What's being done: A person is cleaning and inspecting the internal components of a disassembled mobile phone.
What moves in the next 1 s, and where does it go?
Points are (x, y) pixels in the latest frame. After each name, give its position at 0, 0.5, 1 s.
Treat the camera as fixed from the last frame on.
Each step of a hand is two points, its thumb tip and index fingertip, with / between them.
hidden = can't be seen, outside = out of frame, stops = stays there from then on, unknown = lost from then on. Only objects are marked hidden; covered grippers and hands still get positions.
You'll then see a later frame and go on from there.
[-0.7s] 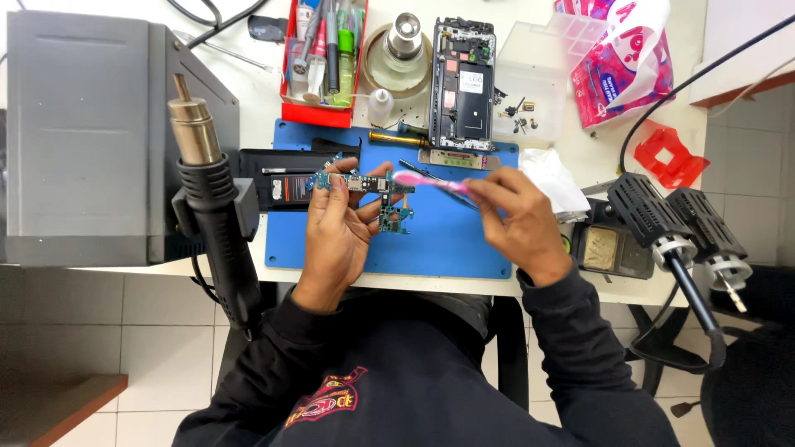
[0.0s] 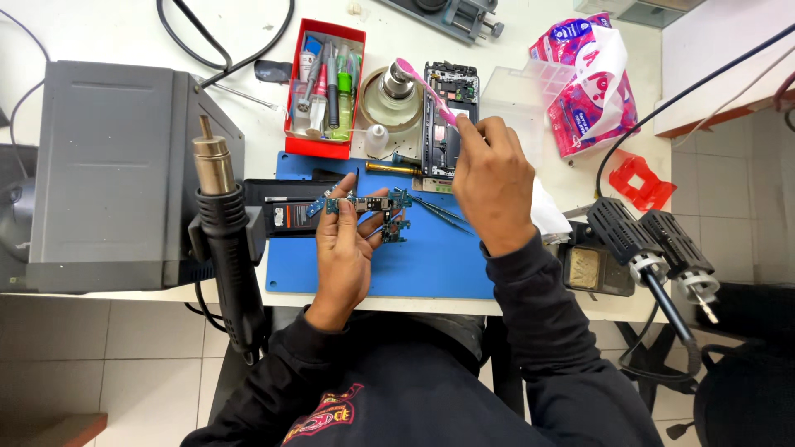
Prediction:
pink toothbrush: (435, 99) (445, 102) (430, 197)
blue phone circuit board: (373, 206) (365, 203) (355, 188)
left hand: (344, 204)/(354, 177) (335, 203)/(339, 171) (313, 193)/(315, 159)
right hand: (472, 141)/(460, 121) (470, 139)/(458, 119) (464, 206)/(451, 203)

